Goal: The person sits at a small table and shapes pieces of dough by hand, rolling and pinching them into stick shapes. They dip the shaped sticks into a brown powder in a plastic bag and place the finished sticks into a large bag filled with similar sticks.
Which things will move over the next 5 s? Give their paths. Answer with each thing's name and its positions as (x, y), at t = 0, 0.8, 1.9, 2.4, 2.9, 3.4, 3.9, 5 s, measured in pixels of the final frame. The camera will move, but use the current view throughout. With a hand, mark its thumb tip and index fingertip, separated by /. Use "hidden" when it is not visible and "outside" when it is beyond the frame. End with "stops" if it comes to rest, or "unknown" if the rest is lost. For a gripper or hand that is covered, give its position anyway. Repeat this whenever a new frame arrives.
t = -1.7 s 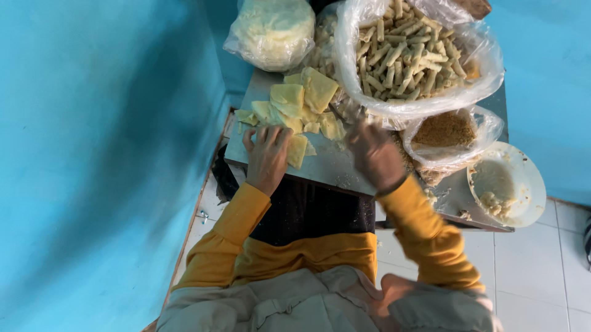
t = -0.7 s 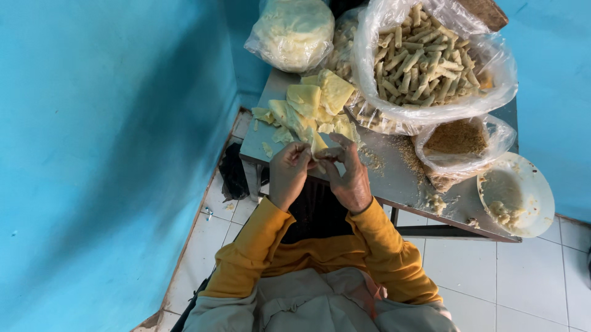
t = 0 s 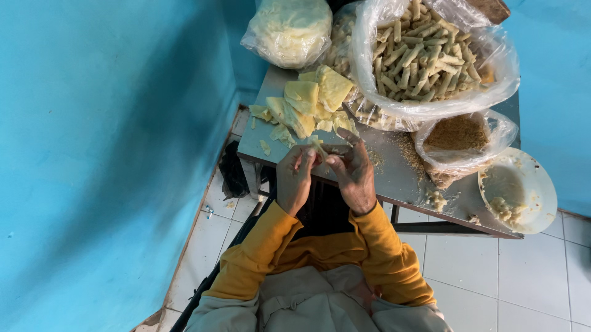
small stack of yellow dough sheets: (317, 150) (315, 154) (294, 140) stops
thin dough wrapper, first: hidden (325, 157) (345, 170) (338, 176) (338, 175) (342, 172) stops
left hand: (315, 152)/(319, 153) (308, 153)/(309, 150) (334, 188)/(331, 179) (330, 187)/(330, 178) (329, 188)/(327, 181) (330, 181)/(327, 180) stops
right hand: (330, 158)/(340, 132) (334, 155)/(345, 136) (365, 198)/(361, 160) (344, 184)/(340, 149) (349, 188)/(342, 157) (382, 203)/(367, 157) (380, 184)/(379, 147) (416, 188)/(406, 169)

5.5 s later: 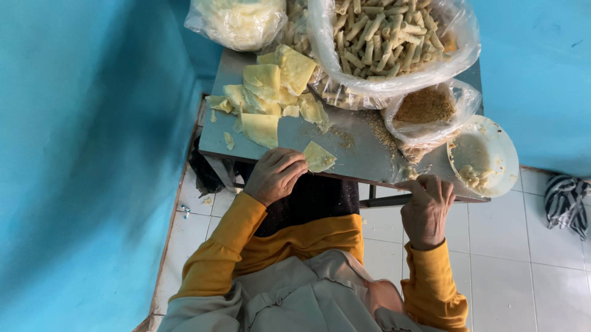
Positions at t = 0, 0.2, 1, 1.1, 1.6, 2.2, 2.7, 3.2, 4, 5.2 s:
left hand: (304, 170)/(304, 166) (304, 170)/(304, 167) (302, 170)/(304, 165) (303, 168)/(304, 163) (303, 168)/(305, 162) (303, 168)/(302, 164) (303, 168)/(302, 163) (310, 171)/(311, 158) (310, 166)/(308, 162) (311, 155)/(312, 154)
right hand: (419, 195)/(399, 180) (369, 165)/(341, 153) (337, 165)/(326, 167) (377, 141)/(355, 144) (391, 97)/(398, 92) (335, 145)/(338, 139) (332, 148)/(330, 146) (339, 152)/(337, 138) (332, 165)/(331, 142) (324, 154)/(320, 128)

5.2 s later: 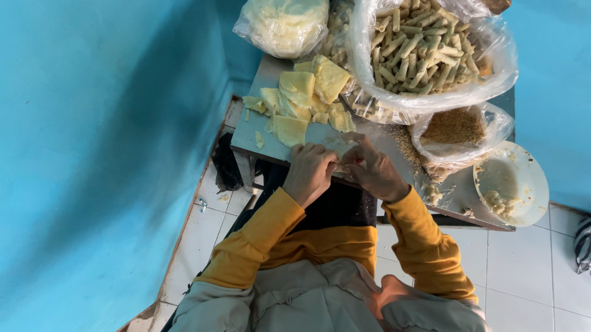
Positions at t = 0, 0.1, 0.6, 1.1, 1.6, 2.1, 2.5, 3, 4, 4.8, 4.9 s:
small stack of yellow dough sheets: (290, 130) (290, 130) (290, 130) (290, 130) (290, 130) (290, 130) (292, 129) (295, 128) (325, 137) (319, 150) (301, 137)
thin dough wrapper, first: (340, 168) (342, 169) (338, 165) (340, 158) (343, 159) (338, 157) (339, 146) (413, 56) hidden hidden hidden
thin dough wrapper, second: hidden hidden hidden hidden hidden hidden hidden hidden hidden (349, 148) (373, 139)
left hand: (333, 165)/(334, 163) (335, 167)/(336, 163) (332, 165)/(331, 161) (329, 168)/(330, 161) (331, 167)/(332, 159) (327, 176)/(323, 164) (320, 143)/(310, 111) (285, 119)/(282, 117) (329, 150)/(329, 130) (312, 141)/(317, 133) (294, 127)/(296, 118)
right hand: (346, 164)/(345, 138) (347, 163)/(347, 136) (343, 161)/(343, 134) (348, 165)/(349, 150) (352, 161)/(346, 143) (351, 174)/(348, 153) (360, 154)/(353, 119) (421, 90)/(412, 51) (338, 150)/(349, 122) (366, 147)/(373, 126) (388, 138)/(401, 119)

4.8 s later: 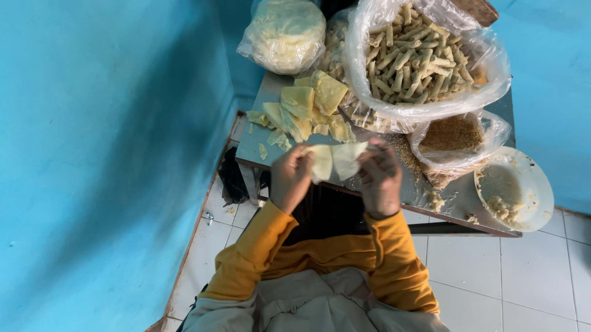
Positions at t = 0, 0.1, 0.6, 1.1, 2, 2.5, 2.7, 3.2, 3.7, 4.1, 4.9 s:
small stack of yellow dough sheets: (319, 161) (302, 149) (290, 141) stops
thin dough wrapper, second: (348, 159) (371, 150) (343, 165) (341, 170) (340, 174) (344, 177) (344, 176) (342, 176) (338, 174) (340, 175) (338, 169)
left hand: (312, 152)/(317, 145) (294, 140)/(296, 132) (331, 186)/(332, 174) (330, 187)/(328, 179) (327, 188)/(330, 182) (327, 187)/(330, 181) (327, 187)/(330, 182) (325, 187)/(326, 181) (328, 187)/(326, 181) (324, 188)/(327, 181) (332, 183)/(334, 175)
right hand: (365, 157)/(371, 137) (386, 148)/(397, 129) (380, 195)/(375, 187) (434, 221)/(420, 200) (357, 190)/(341, 174) (429, 124)/(432, 120) (422, 112)/(445, 109) (396, 145)/(411, 132) (355, 182)/(352, 171) (364, 175)/(361, 160) (340, 178)/(341, 159)

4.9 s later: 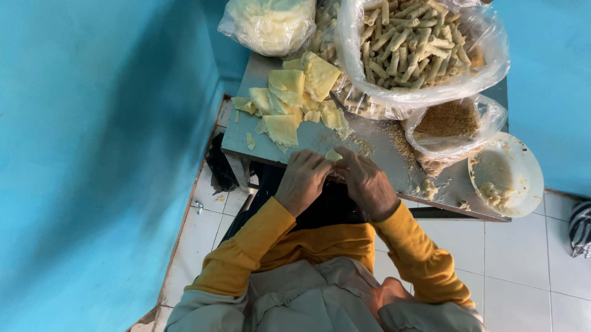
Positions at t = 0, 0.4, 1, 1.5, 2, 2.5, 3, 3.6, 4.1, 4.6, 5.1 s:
small stack of yellow dough sheets: (281, 129) (281, 129) (281, 129) (281, 129) (281, 129) (281, 129) (288, 129) (380, 139) (354, 155) (339, 162) (343, 165)
left hand: (327, 171)/(329, 164) (326, 177)/(331, 164) (330, 162)/(330, 151) (323, 164)/(327, 152) (324, 174)/(325, 158) (318, 144)/(310, 119) (281, 124)/(280, 121) (274, 142)/(276, 135) (316, 154)/(319, 142) (325, 160)/(339, 153) (341, 168)/(336, 159)
right hand: (336, 166)/(337, 147) (341, 163)/(343, 144) (345, 159)/(351, 142) (346, 151)/(342, 132) (347, 165)/(347, 146) (348, 162)/(346, 125) (358, 101)/(362, 63) (397, 134)/(391, 110) (371, 148)/(374, 126) (353, 165)/(365, 141) (343, 180)/(362, 143)

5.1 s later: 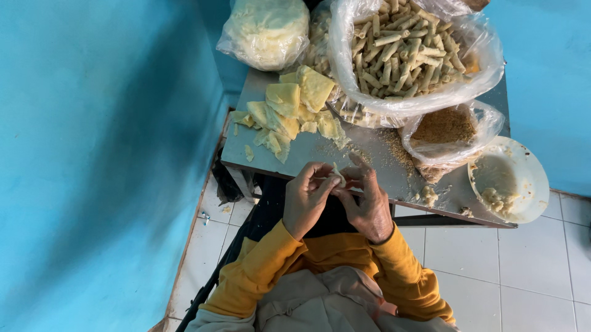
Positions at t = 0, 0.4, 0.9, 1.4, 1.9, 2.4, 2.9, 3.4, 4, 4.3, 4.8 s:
small stack of yellow dough sheets: (337, 176) (335, 175) (333, 179) (337, 186) (335, 179) (337, 191) (336, 192) (336, 195) (335, 189) (336, 189) (304, 151)
thin dough wrapper, third: hidden hidden hidden hidden hidden hidden hidden hidden (344, 189) (347, 188) (354, 179)
left hand: (335, 179)/(331, 170) (332, 180)/(329, 172) (332, 183)/(326, 176) (328, 185)/(328, 178) (324, 183)/(329, 176) (328, 188)/(333, 178) (327, 189)/(329, 183) (331, 192)/(330, 188) (326, 185)/(327, 178) (329, 181)/(333, 178) (296, 145)/(288, 125)
right hand: (338, 191)/(354, 155) (348, 183)/(359, 147) (341, 187)/(356, 148) (353, 182)/(357, 153) (344, 202)/(349, 171) (345, 195)/(359, 166) (342, 195)/(356, 170) (341, 196)/(354, 176) (354, 192)/(364, 166) (351, 189)/(365, 165) (366, 167)/(381, 143)

